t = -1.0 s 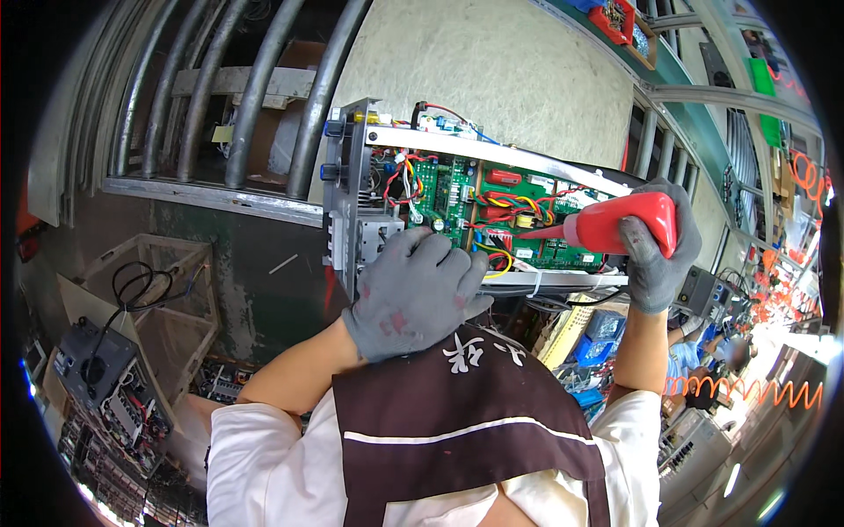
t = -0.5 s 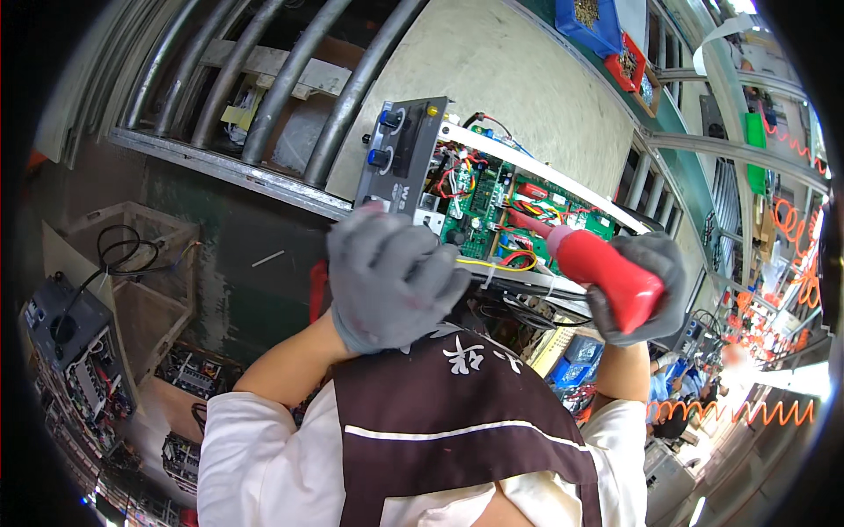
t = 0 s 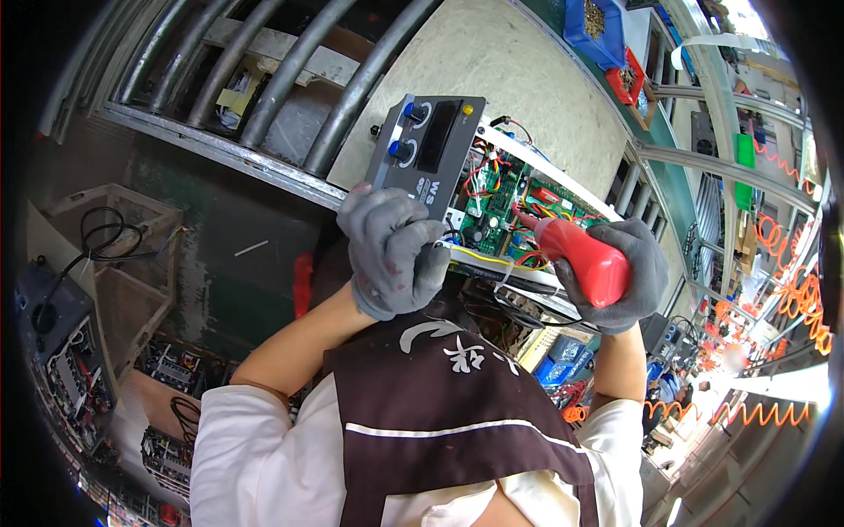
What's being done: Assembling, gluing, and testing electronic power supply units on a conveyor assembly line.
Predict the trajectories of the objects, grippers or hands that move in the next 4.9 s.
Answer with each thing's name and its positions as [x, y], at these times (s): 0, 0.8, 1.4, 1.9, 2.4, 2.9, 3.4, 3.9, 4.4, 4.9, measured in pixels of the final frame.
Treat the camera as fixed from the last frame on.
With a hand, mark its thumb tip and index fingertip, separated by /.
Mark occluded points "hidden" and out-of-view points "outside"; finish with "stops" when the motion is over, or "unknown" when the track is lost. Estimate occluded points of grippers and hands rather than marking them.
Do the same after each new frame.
red glue bottle: [580, 260] [603, 200] [599, 229] [587, 231] [574, 278] [598, 282] [541, 275] [543, 228] [559, 234] [523, 267]
open power supply unit: [498, 208] [497, 213] [499, 214] [496, 214] [497, 215] [495, 217] [493, 212] [486, 213] [479, 212] [473, 206]
left hand: [445, 246]/[436, 227] [445, 247]/[439, 227] [445, 247]/[441, 228] [447, 246]/[441, 228] [441, 248]/[439, 226] [475, 272]/[458, 244] [472, 271]/[469, 244] stops
right hand: [559, 251]/[600, 226] [587, 191]/[626, 178] [584, 227]/[620, 203] [566, 230]/[605, 204] [554, 272]/[590, 246] [585, 286]/[632, 258] [521, 277]/[562, 247] [515, 230]/[550, 190] [539, 231]/[577, 199] [512, 280]/[524, 235]

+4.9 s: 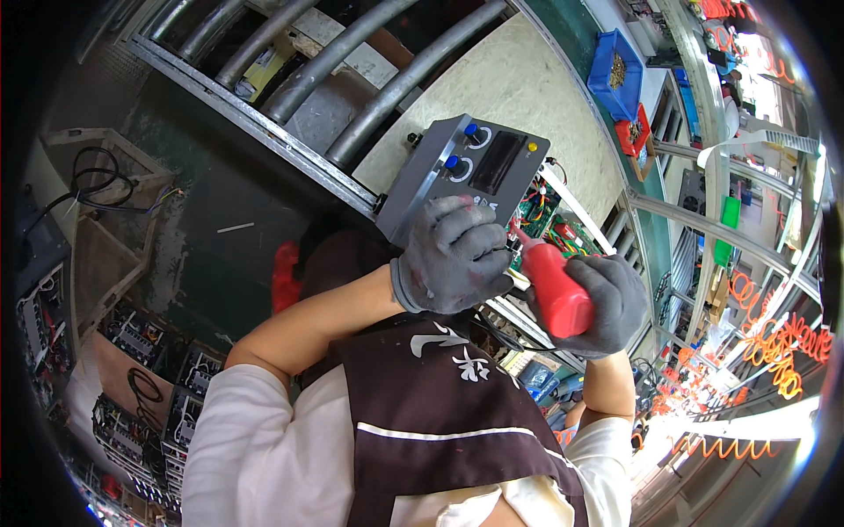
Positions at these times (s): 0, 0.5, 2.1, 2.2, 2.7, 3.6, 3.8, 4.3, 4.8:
red glue bottle: [555, 287] [532, 290] [625, 250] [654, 252] [650, 247] [658, 265] [643, 273] [567, 361] [523, 375]
open power supply unit: [512, 227] [511, 224] [517, 232] [527, 237] [555, 253] [512, 249] [575, 265] [566, 257] [586, 304]
left hand: [497, 280]/[503, 260] [502, 278]/[498, 258] [502, 279]/[502, 259] [504, 279]/[501, 258] [494, 271]/[483, 248] [469, 238]/[471, 184] [499, 197]/[494, 149] [640, 123]/[652, 100] [488, 373]/[503, 368]
right hand: [538, 298]/[567, 260] [547, 314]/[549, 271] [612, 242]/[642, 228] [662, 252]/[675, 244] [672, 251]/[655, 239] [670, 273]/[658, 256] [656, 285]/[641, 271] [583, 377]/[571, 352] [538, 389]/[526, 366]

